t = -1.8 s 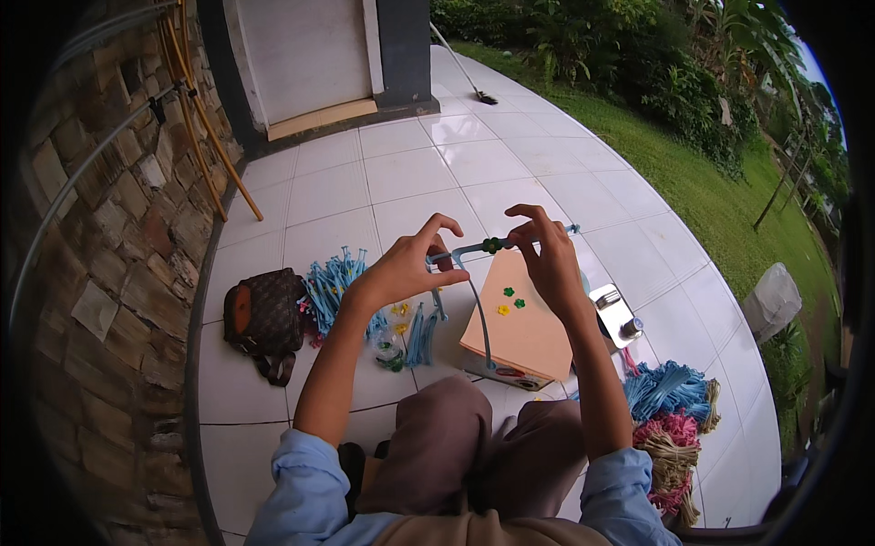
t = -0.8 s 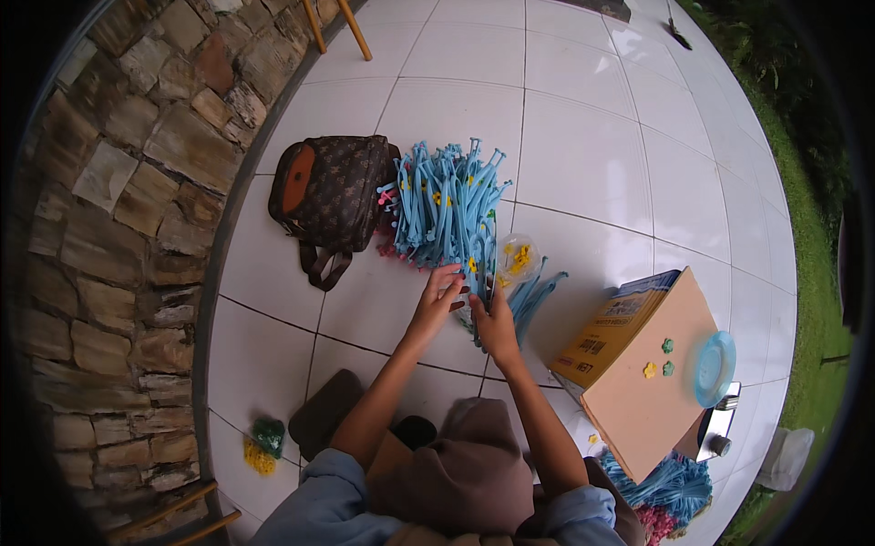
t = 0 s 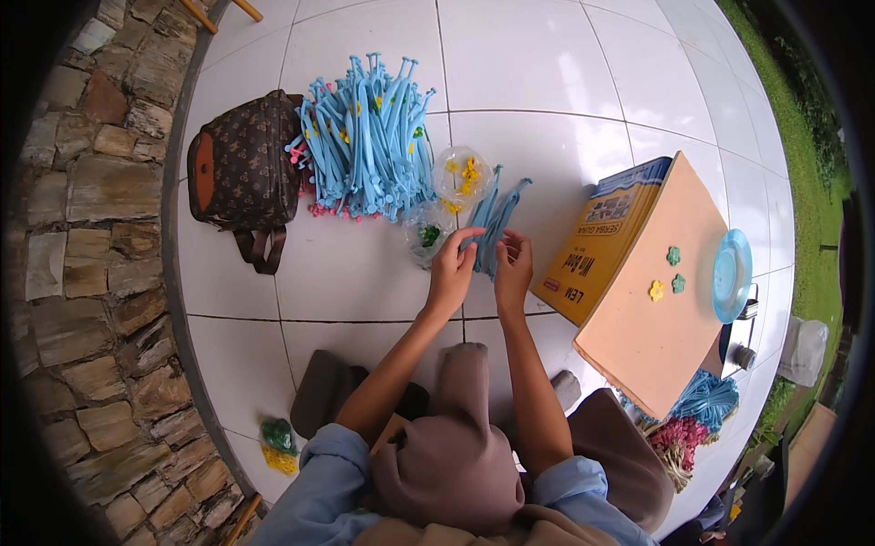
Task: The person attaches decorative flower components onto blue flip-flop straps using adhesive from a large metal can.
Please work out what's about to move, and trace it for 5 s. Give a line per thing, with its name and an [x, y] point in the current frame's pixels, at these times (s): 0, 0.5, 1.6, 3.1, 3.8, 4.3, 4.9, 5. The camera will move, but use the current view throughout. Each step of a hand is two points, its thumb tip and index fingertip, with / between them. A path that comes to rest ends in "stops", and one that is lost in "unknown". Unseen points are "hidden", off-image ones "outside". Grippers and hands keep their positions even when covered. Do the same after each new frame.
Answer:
pair of blue flip-flop straps: [502, 218] [502, 226] [786, 377] [723, 435] [673, 379] [604, 282] [599, 270] [601, 271]
left hand: [476, 244]/[479, 233] [480, 260]/[484, 234] [793, 408]/[771, 393] [736, 453]/[737, 451] [683, 400]/[676, 395] [616, 303]/[596, 298] [614, 277]/[596, 283] [617, 279]/[598, 284]
right hand: [498, 242]/[507, 231] [503, 246]/[529, 226] unknown

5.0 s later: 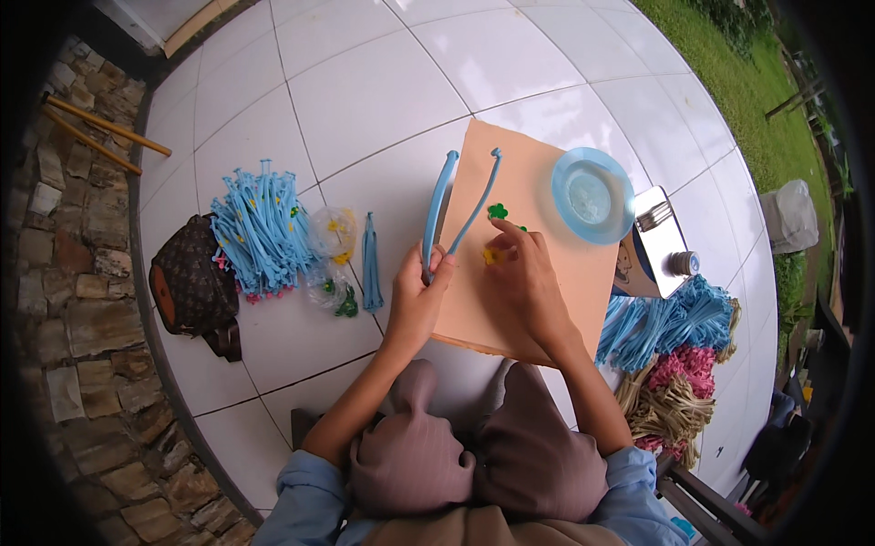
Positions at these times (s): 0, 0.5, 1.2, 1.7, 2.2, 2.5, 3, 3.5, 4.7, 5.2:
pair of blue flip-flop straps: [432, 259] [432, 259] [380, 280] [485, 334] [537, 355] [524, 350] [550, 351] [533, 285] [535, 357] [458, 290]
green flower ornament: [522, 231] [519, 236] [557, 268] [575, 367] [599, 387] [587, 382] [599, 366] [508, 297] stops
left hand: [453, 258]/[435, 271] [453, 256]/[434, 270] [419, 288]/[381, 303] [566, 333]/[485, 346] [596, 372]/[536, 374] [575, 359]/[531, 365] [593, 378]/[561, 364] [574, 296]/[539, 302] [559, 345]/[511, 353] [493, 278]/[453, 295]
right hand: [498, 271]/[499, 224] [527, 247]/[533, 213] [557, 285]/[620, 212] [581, 374]/[703, 346] [604, 399]/[685, 367] [596, 394]/[680, 373] [615, 400]/[695, 350] [604, 269]/[602, 235] [738, 342]/[737, 221] [634, 298]/[666, 173]

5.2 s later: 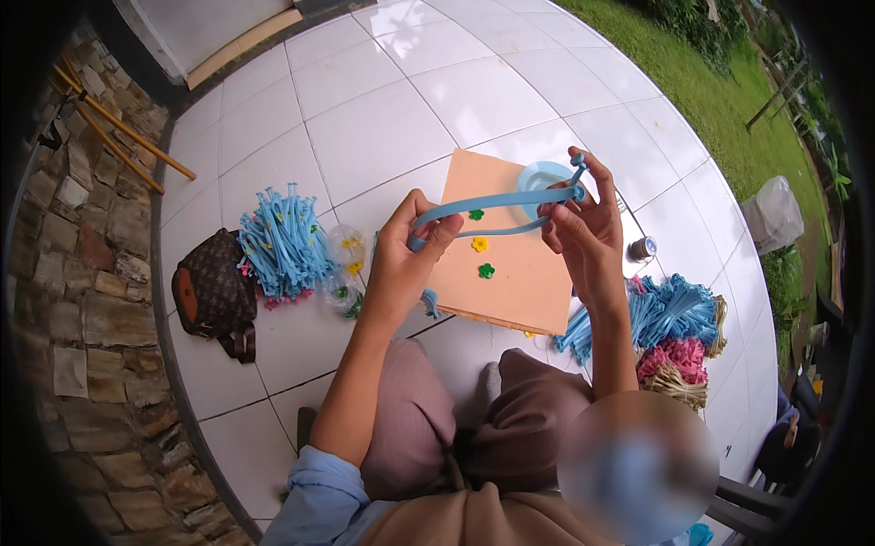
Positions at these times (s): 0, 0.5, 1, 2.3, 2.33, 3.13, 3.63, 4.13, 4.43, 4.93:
pair of blue flip-flop straps: [440, 224] [442, 244] [410, 243] [425, 246] [424, 246] [444, 221] [456, 234] [446, 236] [453, 240] [466, 242]
yellow flower ornament: [480, 244] [480, 244] [480, 244] [479, 249] [479, 248] [514, 229] [513, 231] [526, 224] [509, 224] [510, 229]
left hand: [461, 216]/[438, 233] [459, 214]/[447, 235] [431, 220]/[406, 232] [466, 244]/[426, 252] [467, 242]/[428, 251] [452, 231]/[465, 211] [472, 232]/[440, 236] [481, 234]/[446, 261] [487, 237]/[472, 253] [494, 238]/[477, 257]
right hand: [546, 214]/[569, 149] [577, 190]/[600, 154] [481, 250]/[488, 205] [493, 273]/[471, 236] [495, 273]/[474, 238] [518, 242]/[526, 221] [519, 241]/[572, 212] [530, 233]/[582, 213] [518, 234]/[571, 216] [524, 224]/[578, 214]

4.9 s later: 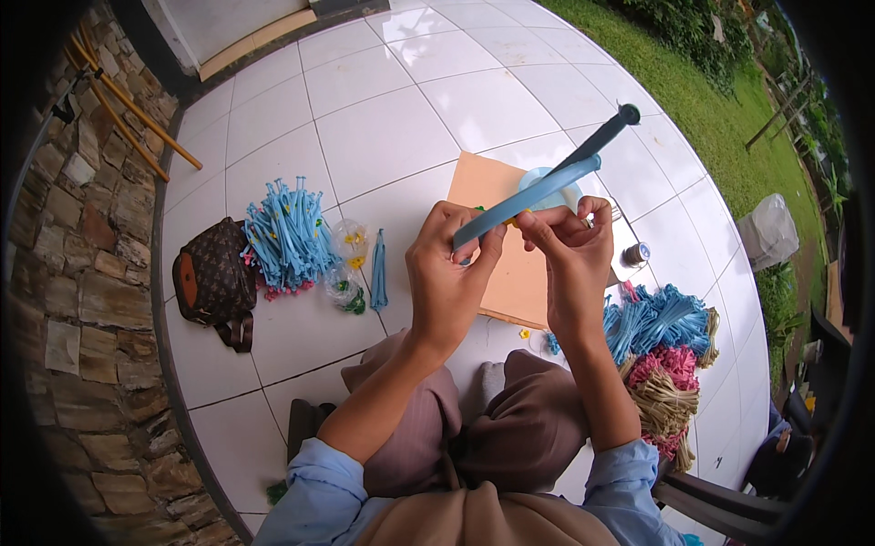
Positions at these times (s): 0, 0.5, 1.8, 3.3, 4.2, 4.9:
pair of blue flip-flop straps: [473, 229] [476, 230] [432, 222] [456, 303] [451, 301] [450, 291]
green flower ornament: [487, 267] [487, 267] [487, 267] [487, 267] [486, 268] [502, 284]
yellow flower ornament: [513, 221] [511, 222] hidden [528, 355] hidden hidden
left hand: [499, 226]/[482, 243] [502, 230]/[490, 237] [376, 198]/[377, 135] [440, 236]/[464, 245] [455, 256]/[462, 278] [484, 272]/[488, 274]
right hand: [527, 214]/[576, 208] [523, 211]/[571, 206] [441, 213]/[468, 148] [581, 286]/[571, 225] [488, 273]/[485, 250] [503, 294]/[527, 252]

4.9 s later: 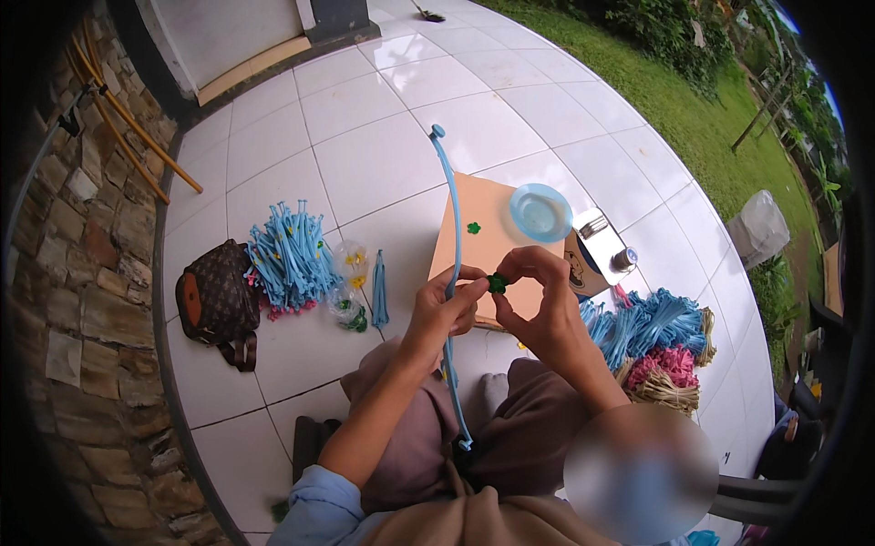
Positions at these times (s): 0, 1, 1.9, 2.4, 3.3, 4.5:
pair of blue flip-flop straps: [450, 296] [465, 288] [473, 283] [473, 284] [479, 279] [482, 283]
green flower ornament: [496, 283] [515, 263] [486, 263] [483, 262] [490, 261] [509, 271]
left hand: [480, 277]/[484, 279] [461, 265]/[467, 281] [467, 267]/[466, 279] [467, 268]/[467, 277] [484, 268]/[474, 276] [494, 271]/[487, 282]
right hand: [498, 295]/[517, 254] [518, 266]/[544, 248] [494, 260]/[544, 248] [487, 265]/[532, 248] [527, 239]/[551, 225] [509, 275]/[519, 243]

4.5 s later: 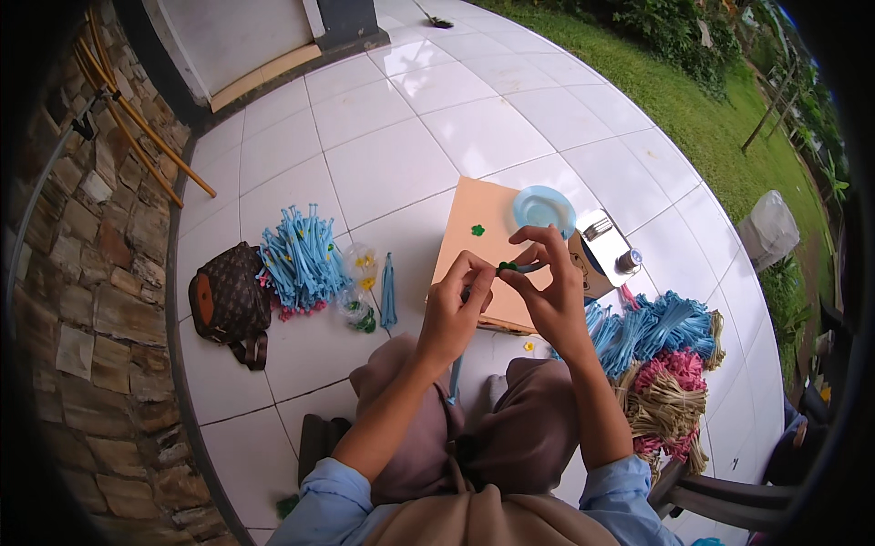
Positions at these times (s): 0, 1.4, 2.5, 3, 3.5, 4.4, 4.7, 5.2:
pair of blue flip-flop straps: [481, 281] [342, 237] hidden hidden hidden hidden hidden hidden
pair of blue flip-flop straps: [388, 292] [388, 292] [394, 294] [354, 229] [508, 200] [523, 256] [519, 246] [493, 245]
left hand: [493, 270]/[487, 280] [341, 243]/[347, 232] [393, 309]/[387, 298] [360, 240]/[366, 233] [484, 187]/[504, 186] [515, 254]/[525, 226] [507, 253]/[490, 256] [488, 235]/[494, 277]
right hand: [507, 273]/[516, 242] [350, 269]/[358, 256] [405, 312]/[408, 301] [370, 254]/[366, 226] [552, 220]/[546, 190] [556, 284]/[562, 219] [574, 261]/[617, 181] [562, 223]/[600, 169]

